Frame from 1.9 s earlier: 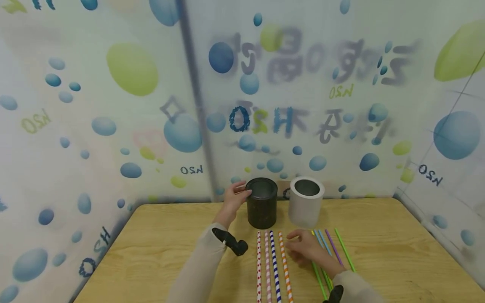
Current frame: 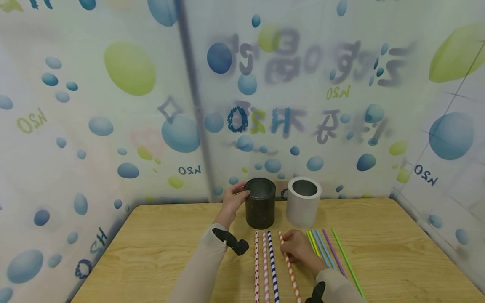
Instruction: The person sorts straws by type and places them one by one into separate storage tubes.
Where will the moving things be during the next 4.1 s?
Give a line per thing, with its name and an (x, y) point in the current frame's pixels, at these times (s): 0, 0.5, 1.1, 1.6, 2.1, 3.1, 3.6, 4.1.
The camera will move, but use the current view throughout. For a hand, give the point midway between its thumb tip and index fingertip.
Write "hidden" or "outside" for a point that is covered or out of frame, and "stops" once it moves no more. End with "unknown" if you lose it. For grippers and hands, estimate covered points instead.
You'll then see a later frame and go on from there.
orange and white striped straw: (289, 267) (290, 256) (285, 217) (278, 186) (273, 165) (264, 177) (260, 181) (257, 185)
right hand: (279, 246) (279, 230) (277, 194) (272, 164) (270, 144) (259, 167) (256, 176) (252, 183)

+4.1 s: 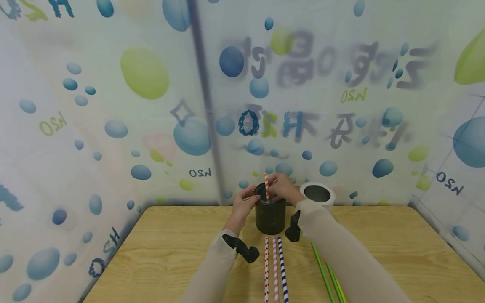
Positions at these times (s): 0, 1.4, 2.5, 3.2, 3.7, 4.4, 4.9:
right hand: (263, 187) (264, 184) (276, 213) (279, 235) (277, 240) stops

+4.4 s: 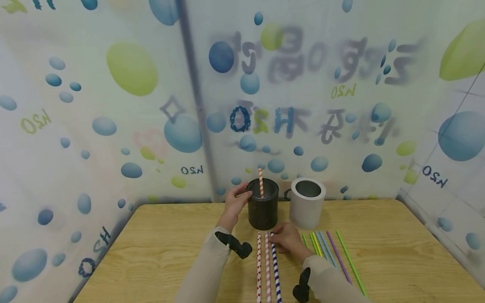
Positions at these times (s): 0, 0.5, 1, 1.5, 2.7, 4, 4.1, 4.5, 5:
blue and white striped straw: (275, 268) (278, 267) (279, 263) (280, 247) (275, 196) (275, 168) (276, 171) (275, 177) (270, 182)
right hand: (268, 236) (268, 237) (269, 229) (272, 211) (270, 165) (276, 141) (277, 146) (273, 159) (268, 169)

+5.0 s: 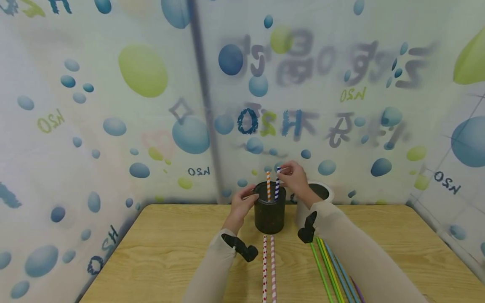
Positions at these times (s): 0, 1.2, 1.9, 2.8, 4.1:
right hand: (275, 171) (269, 175) (271, 179) (279, 206) (269, 240)

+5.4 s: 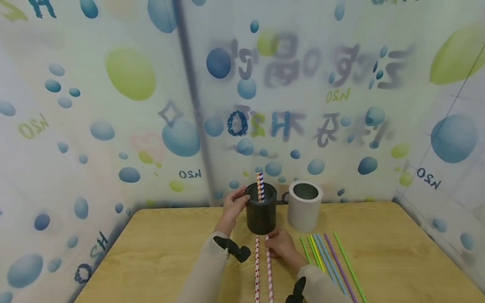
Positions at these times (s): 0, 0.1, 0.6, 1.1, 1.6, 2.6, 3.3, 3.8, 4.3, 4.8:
pink and white striped straw: (269, 269) (270, 269) (270, 265) (271, 257) (273, 247) (281, 226) (275, 192) (273, 175) (274, 169) (276, 172)
right hand: (263, 240) (263, 240) (266, 234) (270, 224) (272, 213) (274, 192) (270, 162) (273, 146) (278, 139) (278, 144)

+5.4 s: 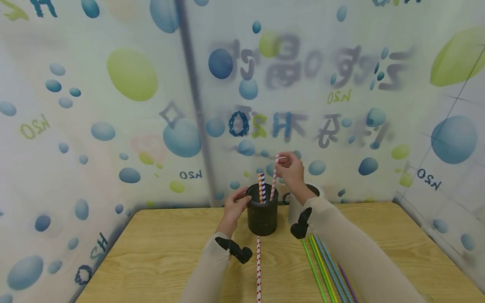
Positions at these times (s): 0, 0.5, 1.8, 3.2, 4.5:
pink and white striped straw: (274, 178) (272, 184) (267, 188) stops
right hand: (272, 159) (268, 170) (263, 177) (272, 199) (258, 239)

